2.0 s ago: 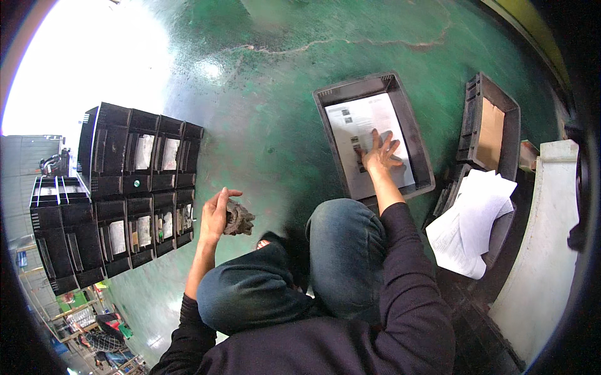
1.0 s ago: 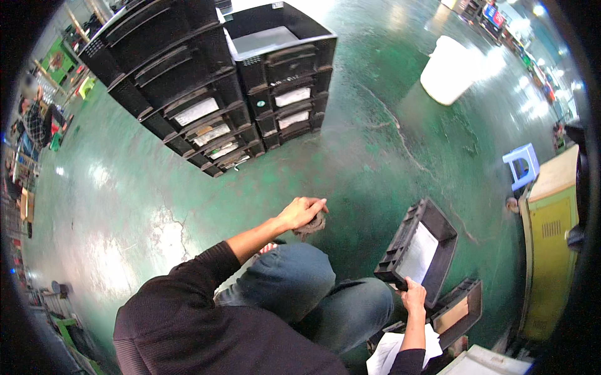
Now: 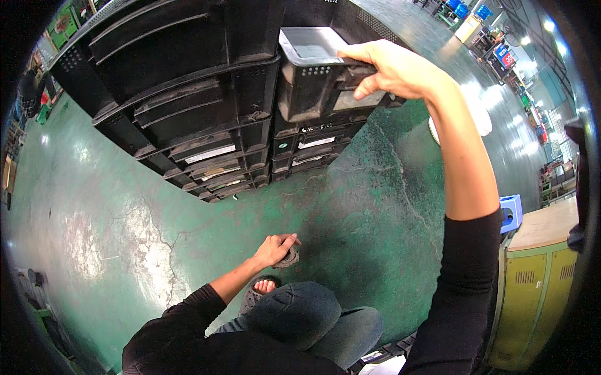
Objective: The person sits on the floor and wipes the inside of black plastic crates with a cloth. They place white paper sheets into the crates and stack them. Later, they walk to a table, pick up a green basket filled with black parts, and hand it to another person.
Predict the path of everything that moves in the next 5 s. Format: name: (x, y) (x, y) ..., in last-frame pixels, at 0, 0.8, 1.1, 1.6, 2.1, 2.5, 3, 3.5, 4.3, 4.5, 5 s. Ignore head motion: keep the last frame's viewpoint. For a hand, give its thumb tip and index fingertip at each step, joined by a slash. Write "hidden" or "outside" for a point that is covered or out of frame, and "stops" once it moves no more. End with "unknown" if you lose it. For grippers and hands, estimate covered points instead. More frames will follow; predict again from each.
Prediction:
black plastic crate: (336, 73) (383, 114) stops
gray-brown cloth: (287, 256) (229, 268) (261, 269) (326, 267) (355, 297) (339, 302) (352, 294) (347, 293) (350, 265) (339, 277) (372, 260)
black plastic crate: hidden hidden hidden outside (385, 309) (384, 310) (384, 310) (384, 310) (385, 295) (390, 291) (407, 299)
white paper sheet with round picture: hidden hidden hidden hidden (360, 292) (347, 285) (405, 365) outside stops
left hand: (294, 236)/(295, 244) (257, 259)/(247, 262) (278, 252)/(274, 249) (347, 254)/(339, 262) (377, 279)/(367, 283) (361, 280)/(349, 283) (374, 277)/(362, 282) (371, 273)/(361, 277) (370, 237)/(356, 240) (380, 238)/(363, 233) (428, 223)/(414, 219)
right hand: (357, 93)/(336, 52) (428, 336)/(448, 325) unknown

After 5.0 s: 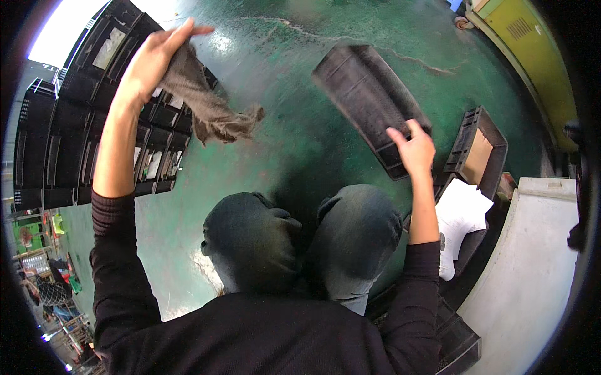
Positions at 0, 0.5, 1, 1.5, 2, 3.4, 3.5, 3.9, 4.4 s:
gray-brown cloth: (207, 101) (317, 118) (364, 131) (394, 150) (393, 137) (385, 145) (370, 150) (387, 148) (322, 148)
black plastic crate: (372, 108) (369, 138) (368, 129) (365, 123) (364, 124) (364, 124) (364, 122) (366, 128) (366, 128)
right hand: (392, 132)/(407, 130) (373, 179)/(378, 174) (362, 143)/(369, 127) (392, 134)/(394, 137) (390, 133)/(390, 132) (390, 145)/(390, 140) (373, 150)/(373, 143) (399, 148)/(399, 146) (329, 152)/(328, 147)

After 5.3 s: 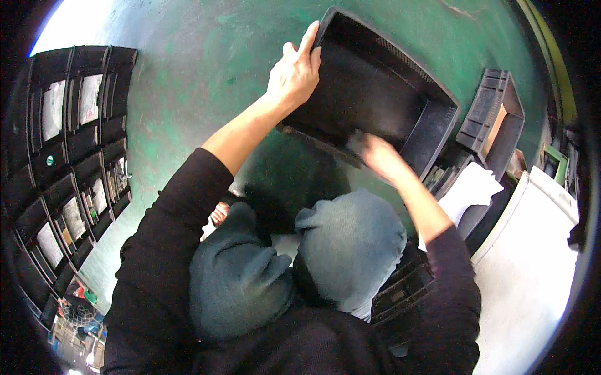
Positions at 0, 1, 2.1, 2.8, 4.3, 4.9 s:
gray-brown cloth: (357, 143) (365, 121) (313, 145) (314, 145) (305, 133) (285, 93)
black plastic crate: (368, 96) (320, 77) (334, 79) (350, 85) (325, 87) (329, 81)
left hand: (318, 53)/(312, 25) (283, 74)/(234, 44) (277, 84)/(261, 55) (320, 34)/outside (296, 1)/outside (276, 57)/(267, 34)
right hand: (352, 146)/(357, 144) (371, 126)/(371, 121) (326, 146)/(329, 142) (325, 148)/(324, 144) (340, 136)/(331, 130) (282, 99)/(273, 96)

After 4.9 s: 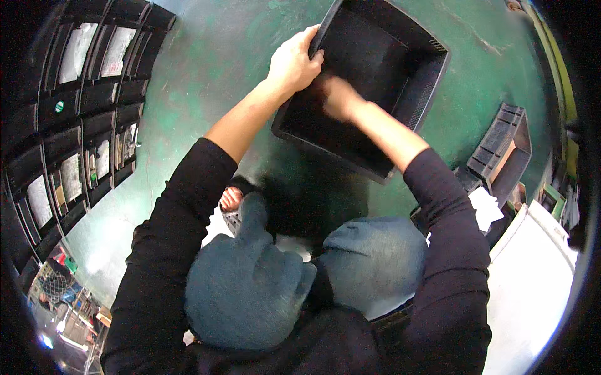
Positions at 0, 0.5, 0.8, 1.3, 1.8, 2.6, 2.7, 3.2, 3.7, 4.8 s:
gray-brown cloth: (319, 90) (361, 138) (331, 132) (357, 145) (400, 141) (208, 141) (215, 134) (223, 147) (179, 198) (193, 193)
black plastic crate: (362, 87) (366, 83) (368, 81) (369, 79) (372, 86) (372, 86) (372, 86) (372, 86) (372, 86) (377, 72)
white paper sheet with round picture: (484, 209) (484, 209) (484, 209) (484, 209) (484, 209) (438, 213) (438, 216) (544, 225) (364, 85) (373, 84)
left hand: (322, 52)/(317, 28) (323, 54)/(321, 24) (322, 56)/(320, 25) (322, 57)/(320, 22) (421, 124)/(408, 117) (213, 133)/(216, 119) (221, 131)/(224, 119) (232, 151)/(232, 133) (185, 202)/(185, 186) (199, 204)/(196, 188)
right hand: (315, 95)/(306, 90) (372, 155)/(372, 149) (326, 135)/(335, 139) (371, 155)/(373, 154) (459, 205)/(464, 185) (456, 217)/(456, 223) (447, 224)/(447, 228) (509, 228)/(508, 222) (327, 90)/(337, 74) (374, 157)/(367, 141)

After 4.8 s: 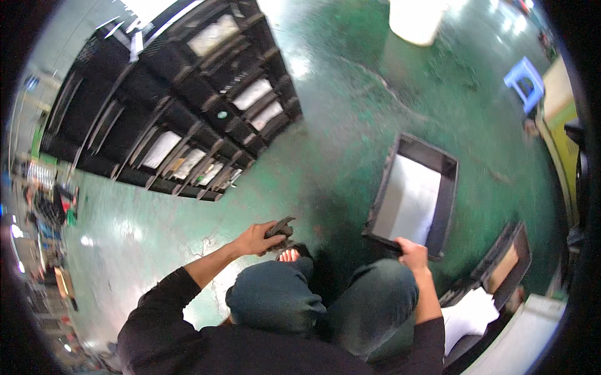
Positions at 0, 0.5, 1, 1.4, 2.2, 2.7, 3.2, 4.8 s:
gray-brown cloth: (280, 232) (364, 245) (354, 207) (352, 204) (308, 195) (320, 199) (363, 212) (337, 212)
black plastic crate: (412, 196) outside outside outside hidden hidden (185, 0) (185, 0)
white paper sheet with round picture: (408, 202) outside hidden hidden hidden hidden hidden hidden
black plastic crate: outside outside outside outside outside hidden (439, 233) (416, 233)
white paper sheet: hidden hidden hidden hidden hidden hidden (437, 234) (475, 322)
left hand: (283, 239)/(280, 231) (360, 257)/(361, 235) (355, 224)/(355, 204) (353, 221)/(348, 205) (310, 198)/(314, 183) (320, 205)/(327, 197) (354, 221)/(357, 211) (341, 211)/(334, 190)
right hand: (400, 252)/(397, 240) (379, 8)/outside outside outside unknown

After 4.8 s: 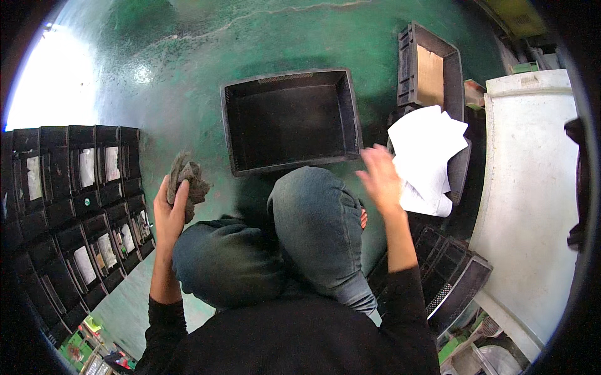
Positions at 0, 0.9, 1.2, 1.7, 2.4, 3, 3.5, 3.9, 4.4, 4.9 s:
gray-brown cloth: (188, 185) (176, 203) (159, 177) (132, 174) hidden hidden hidden hidden hidden hidden
black plastic crate: (292, 121) (302, 103) (303, 93) (290, 63) (294, 103) (288, 118) (297, 126) (294, 127) (297, 124) (297, 97)
white handwritten label: hidden (306, 128) (307, 122) (307, 119) (305, 112) (296, 121) (305, 126) (304, 130) (301, 171) (451, 161)
left hand: (184, 183)/(173, 171) (157, 197)/(168, 192) (124, 176)/(146, 174) (74, 134)/(97, 148) (270, 92)/(252, 87) (265, 104)/(249, 112) (273, 110)/(255, 113) (284, 111)/(260, 115) (283, 107)/(265, 111) (299, 92)/(261, 93)
right hand: (364, 177)/(372, 155) (346, 148)/(344, 139) (356, 120)/(344, 118) (324, 35)/(344, 42) (225, 215)/(218, 211) (314, 89)/(318, 84) (328, 93)/(335, 79) (318, 96)/(325, 89) (342, 181)/(346, 185) (464, 155)/(472, 155)

